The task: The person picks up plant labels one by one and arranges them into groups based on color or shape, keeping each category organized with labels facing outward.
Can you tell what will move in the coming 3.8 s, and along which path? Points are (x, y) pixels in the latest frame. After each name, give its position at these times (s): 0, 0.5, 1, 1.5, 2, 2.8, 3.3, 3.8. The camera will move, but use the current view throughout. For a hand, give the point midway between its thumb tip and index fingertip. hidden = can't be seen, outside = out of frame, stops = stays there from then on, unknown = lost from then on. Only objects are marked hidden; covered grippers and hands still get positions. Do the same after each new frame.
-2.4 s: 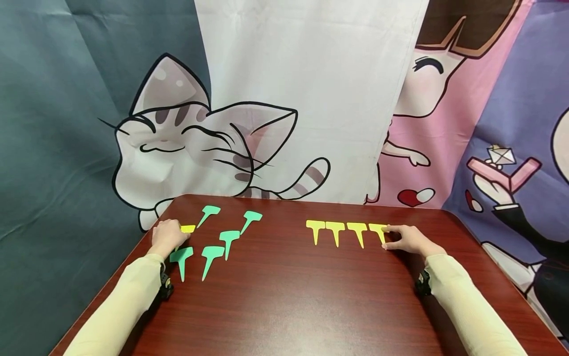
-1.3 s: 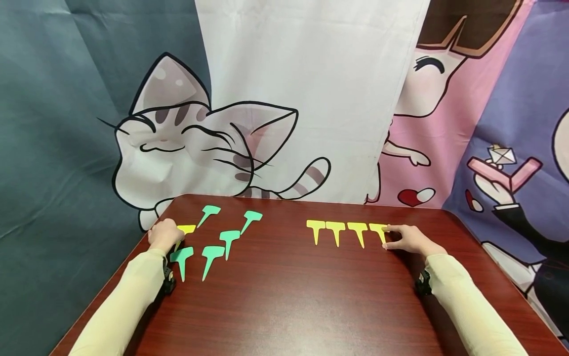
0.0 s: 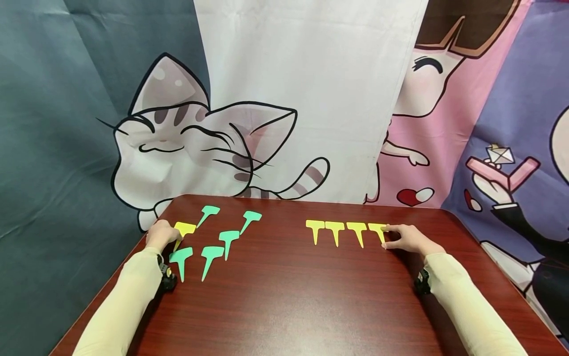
yellow T-shaped plant label: (183, 230) (184, 229) (184, 228) (185, 228) (184, 228) (205, 219) (219, 219) (233, 219)
left hand: (172, 240) (172, 239) (173, 238) (173, 237) (173, 236) (194, 230) (207, 228) (223, 229)

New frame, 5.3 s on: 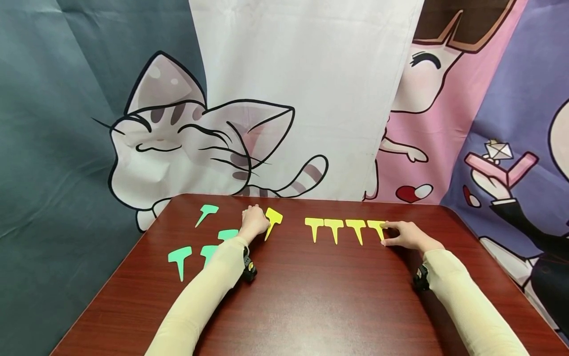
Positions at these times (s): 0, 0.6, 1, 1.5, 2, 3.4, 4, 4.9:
yellow T-shaped plant label: (273, 220) (284, 222) (289, 223) (292, 223) stops
left hand: (264, 225) (275, 224) (280, 225) (283, 226) (286, 226) (282, 225) (269, 220) (245, 221)

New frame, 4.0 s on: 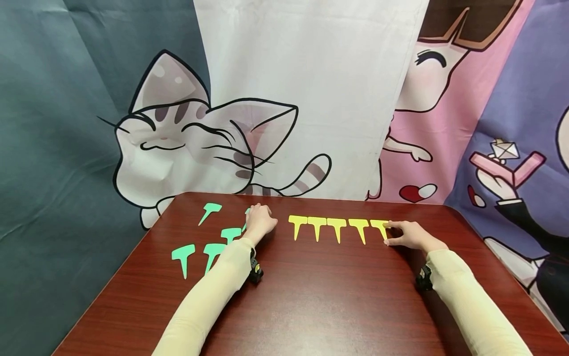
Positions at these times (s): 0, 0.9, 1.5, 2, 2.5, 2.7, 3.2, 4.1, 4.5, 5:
green T-shaped plant label: (249, 216) (249, 216) (254, 216) (253, 215) (253, 213) (253, 213) (254, 213) (270, 214) (284, 218) (302, 223)
left hand: (272, 219) (248, 219) (247, 217) (245, 216) (244, 214) (244, 214) (245, 217) (263, 220) (276, 223) (294, 226)

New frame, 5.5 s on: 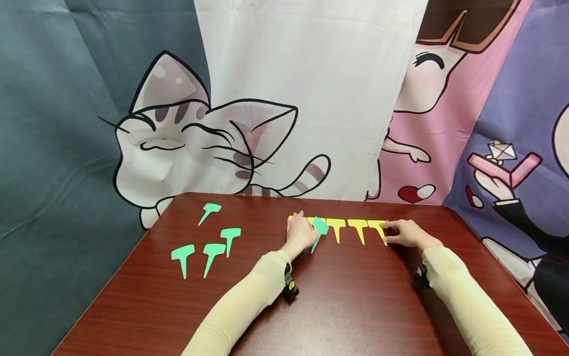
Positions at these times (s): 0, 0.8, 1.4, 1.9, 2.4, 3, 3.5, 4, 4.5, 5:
green T-shaped plant label: (319, 230) (346, 240) (361, 247) (375, 254) (385, 258) stops
left hand: (309, 234) (337, 246) (359, 255) (373, 259) (384, 264) (390, 266) (390, 266) (378, 257) (355, 238) (331, 229)
right hand: (383, 234) (383, 234) (383, 234) (383, 234) (383, 234) (383, 234) (383, 234) (385, 230) (388, 234) (390, 243)

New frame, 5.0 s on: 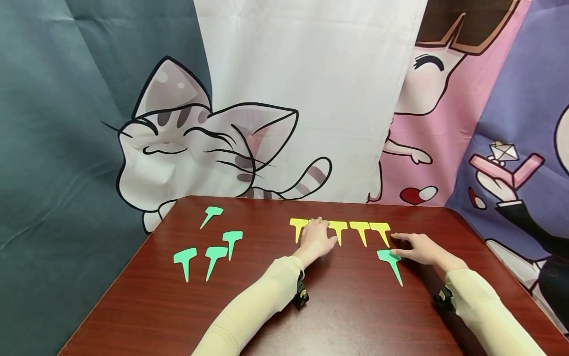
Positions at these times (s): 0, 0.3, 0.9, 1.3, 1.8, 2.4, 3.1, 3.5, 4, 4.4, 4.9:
green T-shaped plant label: (231, 240) (231, 240) (231, 240) (231, 240) (231, 240) (231, 240) (234, 239) (238, 237) (238, 236) stops
left hand: (333, 231) (319, 229) (291, 222) (273, 222) (250, 230) (232, 239) (230, 246) (232, 243) stops
right hand: (392, 245) (392, 251) (391, 261) (391, 264) stops

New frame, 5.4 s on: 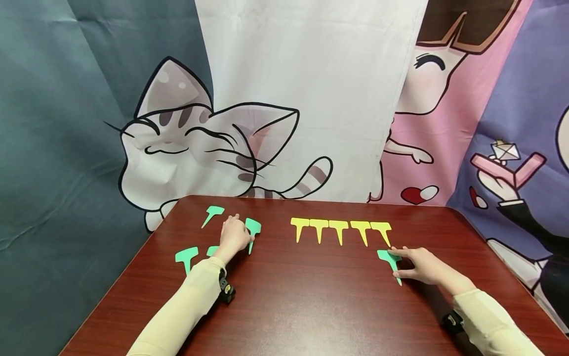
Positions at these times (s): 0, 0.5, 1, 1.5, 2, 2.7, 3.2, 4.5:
green T-shaped plant label: (253, 230) (271, 232) (289, 234) (306, 237) (323, 242) (340, 248) (352, 252) (367, 257)
left hand: (248, 242) (262, 244) (283, 245) (300, 248) (315, 252) (331, 258) (345, 261) (365, 266)

